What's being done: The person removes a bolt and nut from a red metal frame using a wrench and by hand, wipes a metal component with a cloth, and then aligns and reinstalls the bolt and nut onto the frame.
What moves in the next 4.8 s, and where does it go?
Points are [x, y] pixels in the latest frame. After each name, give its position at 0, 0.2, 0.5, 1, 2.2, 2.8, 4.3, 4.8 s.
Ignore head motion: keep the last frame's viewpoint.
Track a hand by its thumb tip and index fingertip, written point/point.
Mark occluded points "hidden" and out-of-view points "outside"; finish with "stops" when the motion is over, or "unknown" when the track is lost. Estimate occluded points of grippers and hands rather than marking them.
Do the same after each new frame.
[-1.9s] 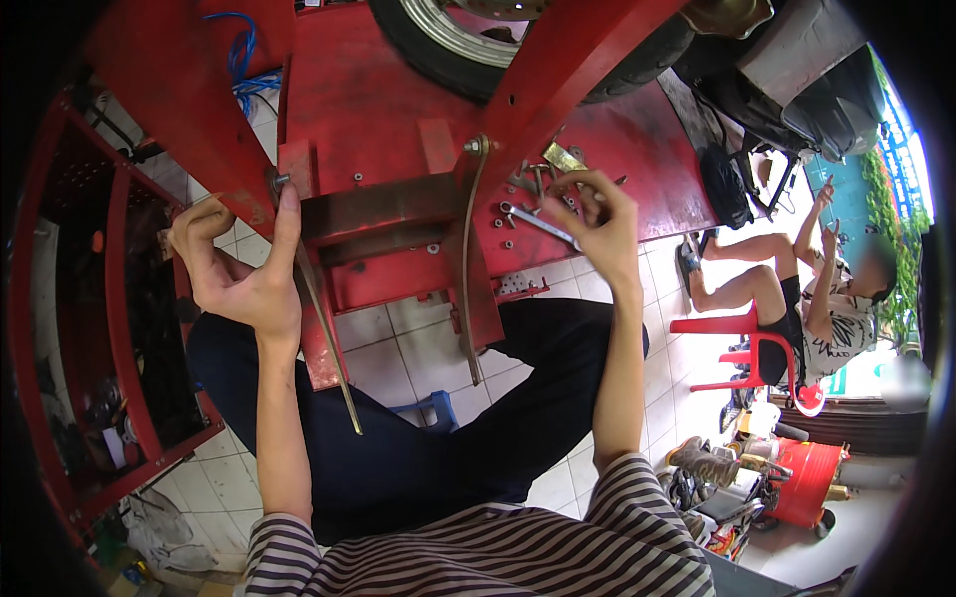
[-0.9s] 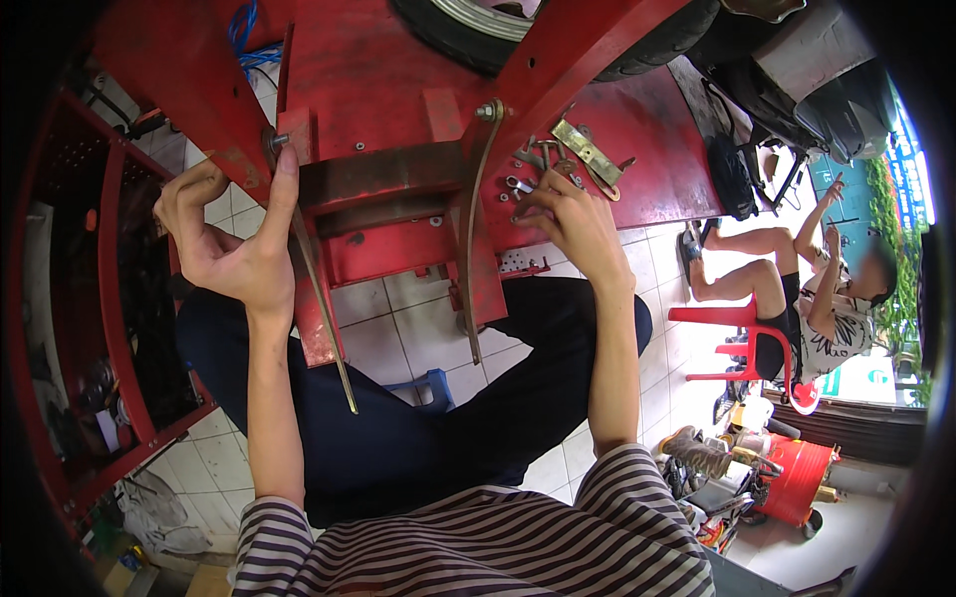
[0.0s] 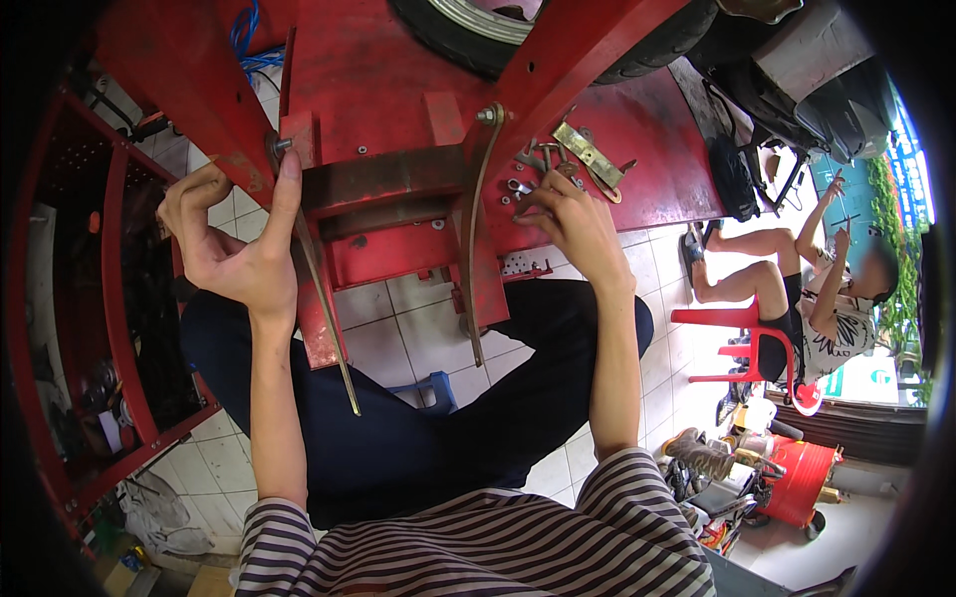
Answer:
silver combination wrench: [530, 191] [529, 191] [530, 189] [549, 204] stops
small silver nut: hidden hidden hidden [433, 287] [306, 137] [301, 139] [297, 145] [294, 149]
left hand: [293, 163]/[243, 177] [293, 163]/[243, 177] [292, 163]/[242, 177] [307, 165]/[254, 180] [310, 171]/[262, 171] [307, 169]/[259, 175] [247, 195]/[262, 187] [227, 198]/[260, 190]
right hand: [531, 218]/[529, 207] [531, 217]/[529, 207] [530, 214]/[529, 204] [462, 282]/[464, 258] [329, 147]/[330, 131] [326, 147]/[325, 130] [304, 189]/[325, 150] [306, 196]/[321, 142]

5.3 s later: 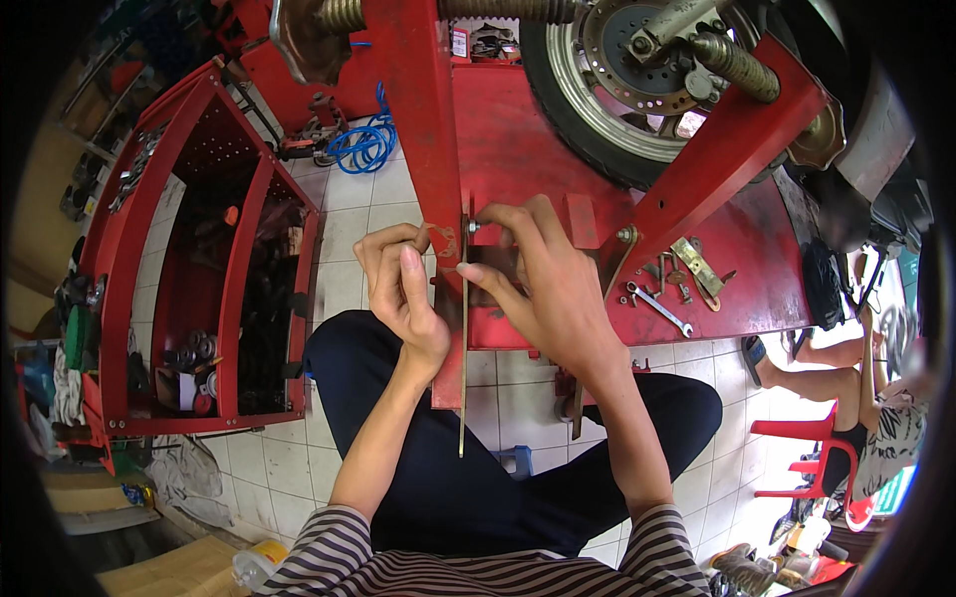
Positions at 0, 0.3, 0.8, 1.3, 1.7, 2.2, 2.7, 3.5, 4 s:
silver combination wrench: [660, 309] [660, 309] [660, 309] [658, 308] [655, 303] [660, 294] [700, 277] [515, 284] [497, 289]
left hand: [406, 250]/[431, 248] [408, 250]/[430, 253] [380, 242]/[402, 231] [391, 236]/[418, 229] [401, 238]/[423, 234] [392, 241]/[417, 232] [396, 237]/[421, 235] [414, 240]/[435, 239] [414, 240]/[437, 241]
right hand: [470, 272]/[490, 226] [469, 270]/[487, 221] [583, 327]/[598, 317] [660, 303]/[674, 289] [655, 306]/[668, 295] [668, 301]/[679, 288] [698, 296]/[706, 279] [528, 333]/[519, 321] [492, 353]/[487, 331]

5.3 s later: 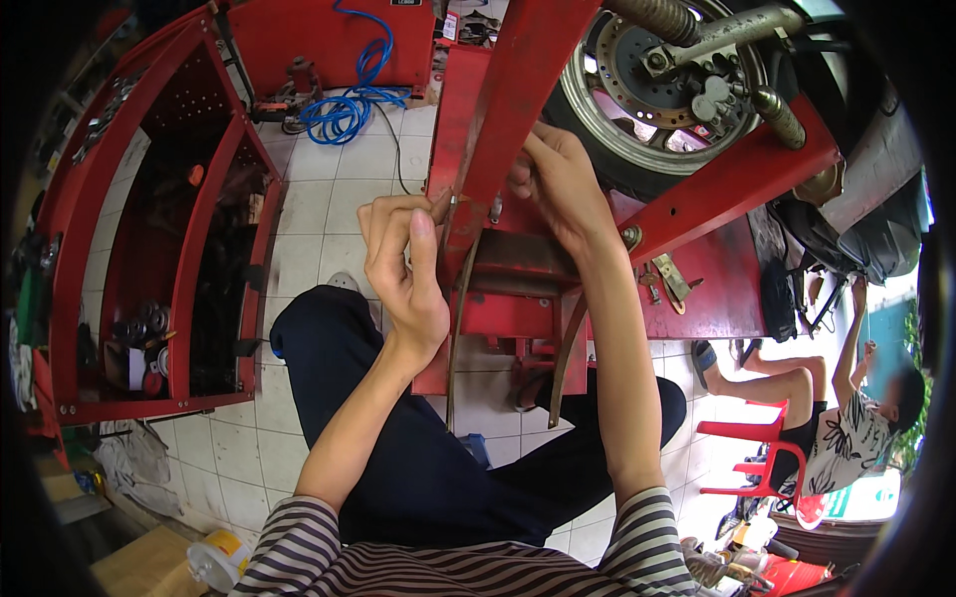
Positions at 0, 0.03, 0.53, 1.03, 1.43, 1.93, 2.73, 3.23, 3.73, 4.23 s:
silver combination wrench: [506, 176] [506, 178] [493, 181] [497, 162] [545, 178] [521, 259] [570, 148] [520, 133] [553, 162] [529, 240]
right hand: [506, 116]/[488, 132] [506, 122]/[488, 137] [493, 158]/[486, 156] [488, 136]/[500, 126] [573, 141]/[579, 144] [515, 305]/[523, 309] [551, 126]/[564, 122] [523, 77]/[512, 101] [581, 99]/[567, 113] [516, 280]/[536, 276]

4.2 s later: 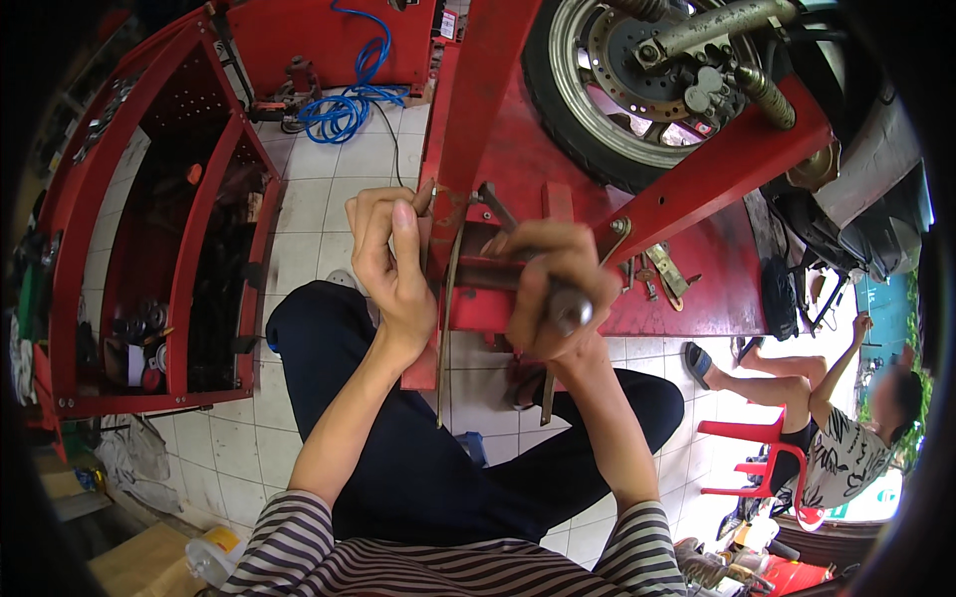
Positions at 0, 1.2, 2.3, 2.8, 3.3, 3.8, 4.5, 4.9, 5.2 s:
silver combination wrench: [515, 233] [572, 183] [546, 267] [549, 269] [604, 292] [629, 302] stops
left hand: [404, 207]/[425, 216] [411, 204]/[431, 207] [412, 204]/[432, 210] [405, 204]/[425, 210] [363, 187]/[356, 160] [352, 179]/[338, 160] [340, 154]/[323, 149] [343, 156]/[329, 151] [350, 158]/[335, 151]
right hand: [502, 273]/[521, 268] [548, 166]/[532, 177] [500, 251]/[500, 236] [520, 315]/[519, 310] [651, 315]/[647, 286] [673, 366]/[690, 355] [542, 531]/[549, 523] [530, 518]/[531, 517] [543, 506]/[541, 504]

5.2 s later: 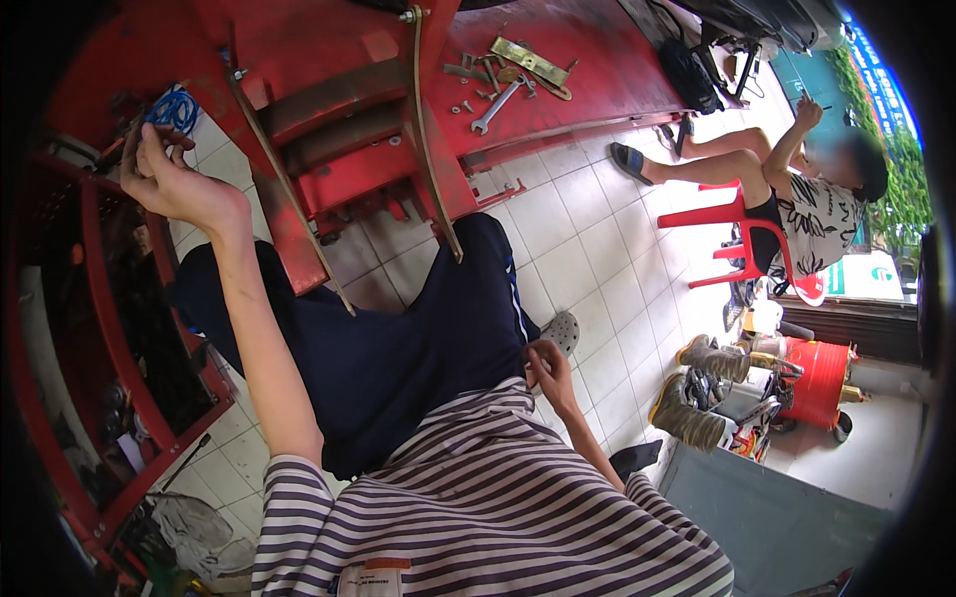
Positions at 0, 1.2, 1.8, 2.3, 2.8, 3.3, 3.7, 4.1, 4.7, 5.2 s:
black face mask with white lining: hidden hidden hidden hidden hidden [592, 324] [571, 295] [522, 285] [523, 281] [497, 301]
left hand: [148, 130]/[139, 135] [158, 123]/[166, 113] [168, 114]/[181, 102] [173, 112]/[187, 101] [173, 111]/[190, 102] [138, 129]/[140, 129] [419, 383]/[391, 376] [499, 343]/[465, 313] [508, 319]/[501, 300] [478, 324]/[467, 316]
right hand: [529, 352]/[527, 351] [521, 365]/[522, 351] [513, 341]/[520, 323] [502, 342]/[506, 324] [519, 359]/[524, 353] [609, 334]/[612, 337] [591, 314]/[603, 315] [547, 305]/[559, 311] [568, 292]/[553, 296] [529, 306]/[539, 279]

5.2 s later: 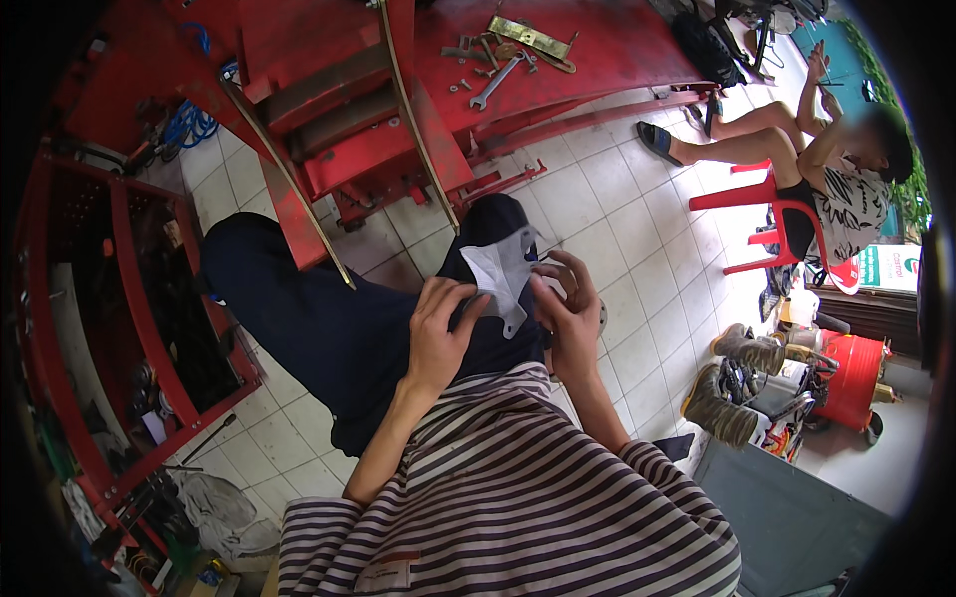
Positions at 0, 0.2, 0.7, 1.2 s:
black face mask with white lining: [502, 276] [492, 270] [472, 290] [466, 366]
left hand: [483, 300]/[472, 292] [471, 303]/[460, 293] [412, 313]/[417, 300] [264, 405]/[228, 364]
right hand: [534, 280]/[547, 254] [521, 293]/[552, 259] [582, 262]/[575, 236] [692, 309]/[718, 227]

